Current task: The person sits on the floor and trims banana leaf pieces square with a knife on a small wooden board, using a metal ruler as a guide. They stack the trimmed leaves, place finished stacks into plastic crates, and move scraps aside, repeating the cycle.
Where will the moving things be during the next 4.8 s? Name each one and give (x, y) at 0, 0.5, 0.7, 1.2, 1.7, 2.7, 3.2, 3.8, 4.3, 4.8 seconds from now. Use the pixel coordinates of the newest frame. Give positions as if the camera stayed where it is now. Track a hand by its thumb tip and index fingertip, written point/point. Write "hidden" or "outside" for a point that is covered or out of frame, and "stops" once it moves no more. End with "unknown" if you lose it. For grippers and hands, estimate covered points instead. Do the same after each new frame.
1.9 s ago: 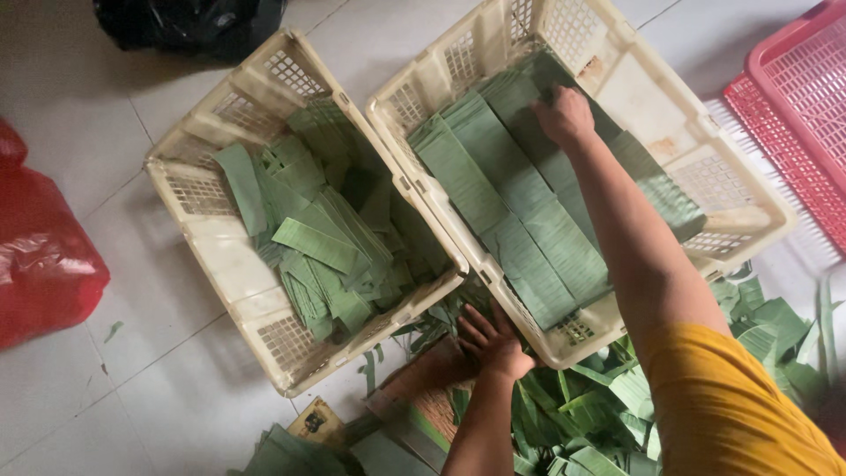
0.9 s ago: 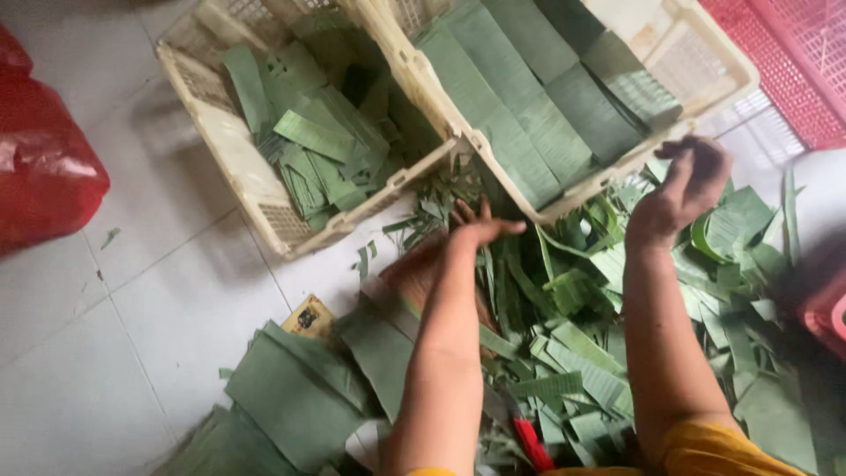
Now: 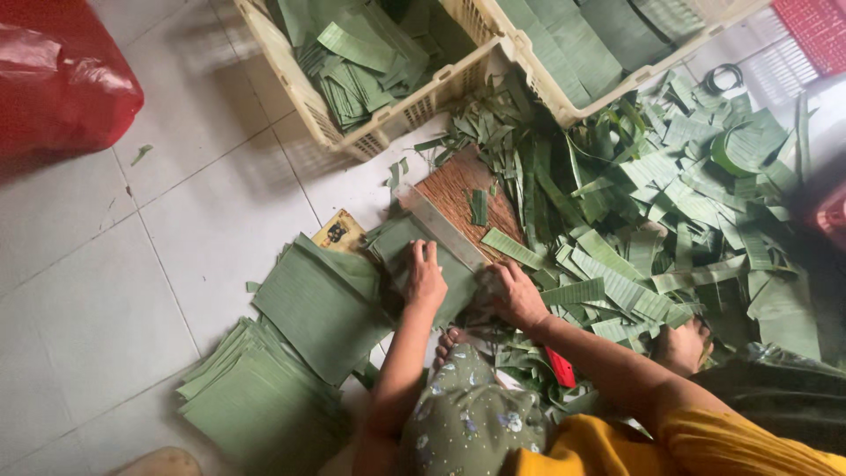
metal ruler: (456, 243) (558, 203) (558, 203) (558, 203) (558, 203) (540, 179) (471, 247) (485, 263) stops
red utility knife: (559, 364) (559, 364) (559, 364) (559, 364) (559, 364) (559, 364) (559, 364) (559, 364) (576, 340) (553, 305)
wide stack of banana leaf sheets: (420, 262) (440, 259) (437, 264) (440, 270) (437, 273) (468, 237) stops
left hand: (439, 266)/(432, 239) (453, 280)/(451, 249) (456, 288)/(452, 252) (454, 286)/(445, 258) (451, 294)/(440, 265) (468, 268)/(460, 236) (469, 262)/(452, 225) (479, 266)/(456, 225) (491, 274)/(474, 224) (491, 275)/(457, 222)
right hand: (492, 302)/(490, 267) (525, 242)/(523, 226) (479, 253)/(484, 236) (465, 261)/(486, 243) (471, 271)/(476, 252) (560, 249)/(567, 242) (519, 298)/(523, 288) (570, 323)/(582, 323) (589, 357)/(602, 346) (559, 328)/(573, 315)

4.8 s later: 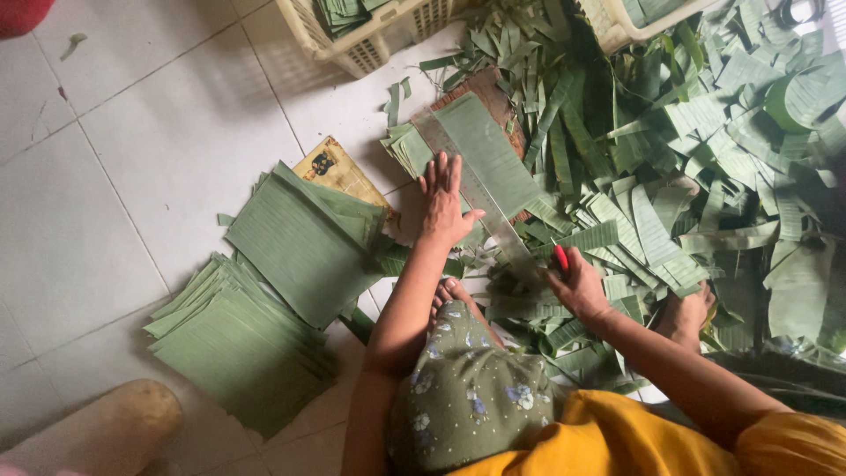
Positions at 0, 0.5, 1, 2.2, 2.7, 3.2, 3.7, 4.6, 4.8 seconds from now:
red utility knife: (560, 258) (600, 212) (508, 181) (487, 197) (538, 255) (454, 146) (497, 202) (456, 138) (464, 150)
right hand: (544, 272)/(559, 261) (584, 221)/(596, 212) (512, 201)/(521, 188) (490, 214)/(500, 209) (537, 267)/(547, 258) (455, 169)/(460, 167) (504, 220)/(512, 213) (456, 157)/(472, 151) (468, 168)/(483, 162)

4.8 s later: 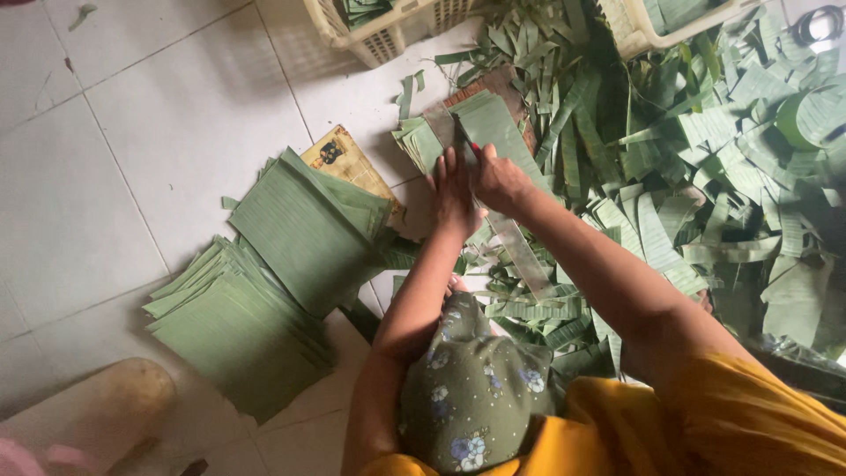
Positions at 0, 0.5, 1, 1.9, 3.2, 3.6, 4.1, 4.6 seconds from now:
red utility knife: (475, 147) (492, 229) (510, 313) stops
narrow stack of banana leaf rectangles: (505, 139) (505, 139) (497, 148) (488, 149) outside outside outside outside
left hand: (486, 213)/(463, 153) (487, 207)/(459, 147) (487, 214)/(459, 155) (483, 223)/(455, 166) (513, 228)/(485, 157) (514, 244)/(483, 179) (511, 234)/(484, 165) (528, 173)/(489, 99)
right hand: (475, 165)/(489, 159) (551, 280)/(560, 267) (490, 150)/(526, 136) (516, 163)/(516, 139) outside outside outside outside

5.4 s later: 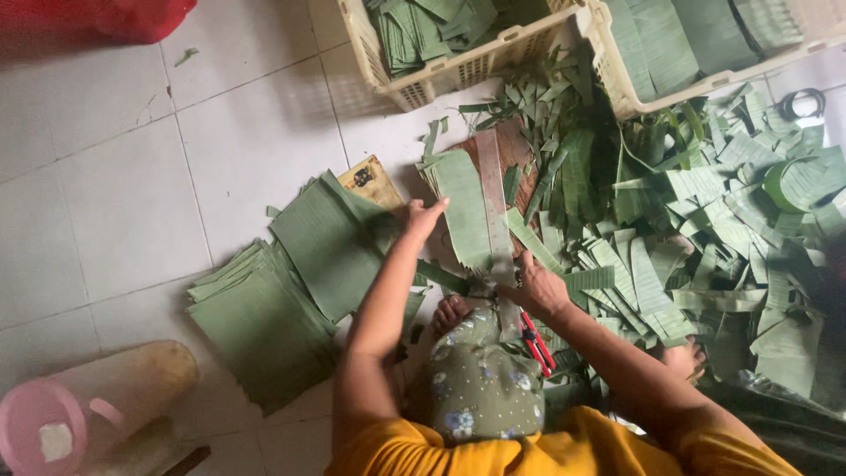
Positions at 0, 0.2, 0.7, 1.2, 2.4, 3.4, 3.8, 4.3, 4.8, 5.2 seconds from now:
metal ruler: (497, 225) (507, 231) (590, 237) (580, 181) stops
wide stack of banana leaf sheets: (463, 209) (468, 210) (481, 216) (492, 241) (499, 206) (513, 225) (513, 225) (508, 222) stops
single banana leaf piece: hidden hidden hidden hidden hidden (403, 153) (436, 174) stops
left hand: (453, 196)/(423, 197) (478, 197)/(443, 193) (490, 208)/(451, 196) (496, 228)/(478, 224) (451, 225)/(453, 211) (379, 180)/(358, 168) (477, 216)/(460, 204) (470, 232)/(463, 216) (464, 225)/(451, 206) (481, 190)/(473, 152)
right hand: (501, 290)/(523, 261) (517, 285)/(531, 264) (568, 198)/(568, 159) (496, 213)/(468, 197) (552, 215)/(549, 204) (551, 258)/(554, 241) (545, 261)/(548, 248) (554, 253)/(559, 233) (559, 254)/(564, 235) (532, 268)/(536, 262)

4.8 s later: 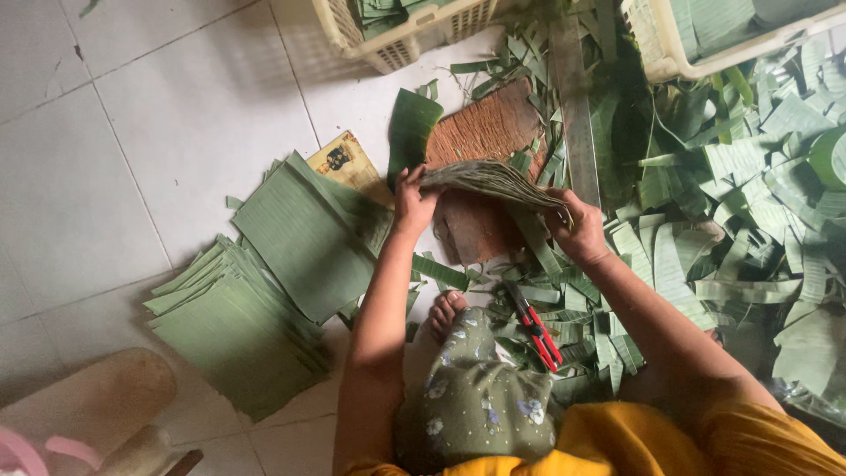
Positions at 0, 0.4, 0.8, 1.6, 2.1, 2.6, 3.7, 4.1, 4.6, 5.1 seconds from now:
metal ruler: (576, 132) (576, 132) (576, 132) (576, 132) (583, 129) (592, 115) (492, 181) (489, 188) (499, 196) (504, 210)
red utility knife: (534, 327) (534, 327) (534, 327) (534, 327) (534, 327) (534, 327) (534, 327) (534, 327) (535, 305) (570, 237)
left hand: (443, 184)/(428, 163) (460, 143)/(450, 100) (462, 185)/(466, 164) (451, 226)/(466, 202) (452, 222)/(467, 200) (428, 175)/(437, 151) (492, 194)/(482, 148) (506, 213)/(484, 153) (505, 215)/(483, 150) (508, 212)/(476, 142)
right hand: (545, 212)/(550, 191) (516, 227)/(520, 220) (523, 232)/(524, 225) (535, 232)/(534, 210) (580, 216)/(601, 187) (604, 217)/(611, 199) (542, 253)/(542, 241) (536, 263)/(544, 243) (538, 323)/(546, 305) (570, 246)/(574, 229)

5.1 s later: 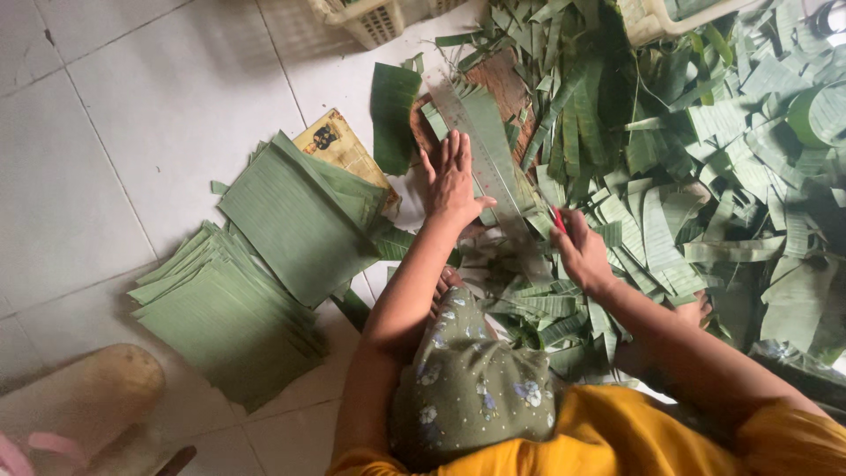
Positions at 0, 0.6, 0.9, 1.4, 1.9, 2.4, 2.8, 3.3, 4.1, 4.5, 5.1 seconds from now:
red utility knife: (556, 218) (475, 127) (474, 127) (536, 240) (482, 125) (475, 132) (538, 238) (486, 124) (546, 251) (491, 132) (508, 186)
left hand: (495, 201)/(461, 132) (490, 207)/(464, 141) (490, 206)/(460, 140) (486, 198)/(454, 132) (483, 206)/(454, 140) (483, 204)/(456, 142) (487, 195)/(455, 131) (488, 204)/(457, 139) (486, 195)/(455, 130) (466, 181)/(457, 123) (487, 199)/(456, 135)
right hand: (557, 231)/(560, 215) (478, 152)/(481, 144) (469, 151)/(471, 141) (538, 257)/(548, 249) (480, 149)/(490, 137) (467, 154)/(475, 145) (540, 256)/(549, 250) (483, 143)/(495, 134) (543, 269)/(556, 263) (486, 149)/(500, 140) (507, 204)/(519, 194)

